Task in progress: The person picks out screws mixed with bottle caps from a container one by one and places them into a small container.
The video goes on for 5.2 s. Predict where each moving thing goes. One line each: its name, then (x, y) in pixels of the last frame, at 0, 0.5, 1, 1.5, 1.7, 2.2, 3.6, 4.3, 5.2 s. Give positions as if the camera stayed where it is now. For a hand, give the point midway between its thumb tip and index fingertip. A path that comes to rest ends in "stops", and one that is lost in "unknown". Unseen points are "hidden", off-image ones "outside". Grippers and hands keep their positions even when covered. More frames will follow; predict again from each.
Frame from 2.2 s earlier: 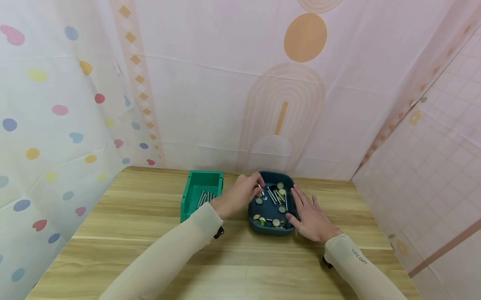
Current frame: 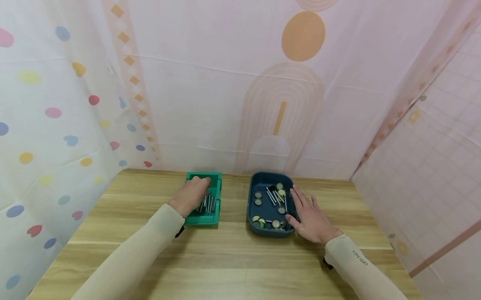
silver screw: (270, 222) (270, 222) (270, 222) (270, 222) (270, 222) (270, 222) hidden hidden (279, 215)
left hand: (199, 191) (200, 187) (211, 185) (225, 191) (231, 194) (249, 203) (267, 215) (267, 213) (264, 211)

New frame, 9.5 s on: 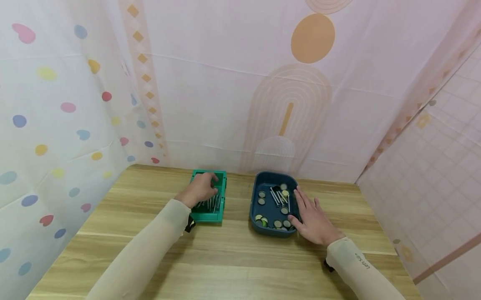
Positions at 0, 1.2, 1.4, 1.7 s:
left hand: (207, 185) (236, 177) (244, 181) (257, 186)

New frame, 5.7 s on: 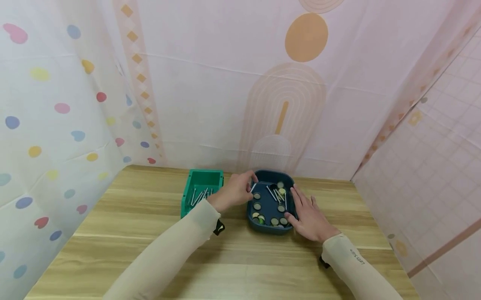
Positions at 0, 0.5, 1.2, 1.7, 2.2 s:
silver screw: (253, 188) (238, 184) (222, 181) (214, 181) (211, 189)
left hand: (244, 188) (228, 184) (212, 181) (204, 182) (203, 187)

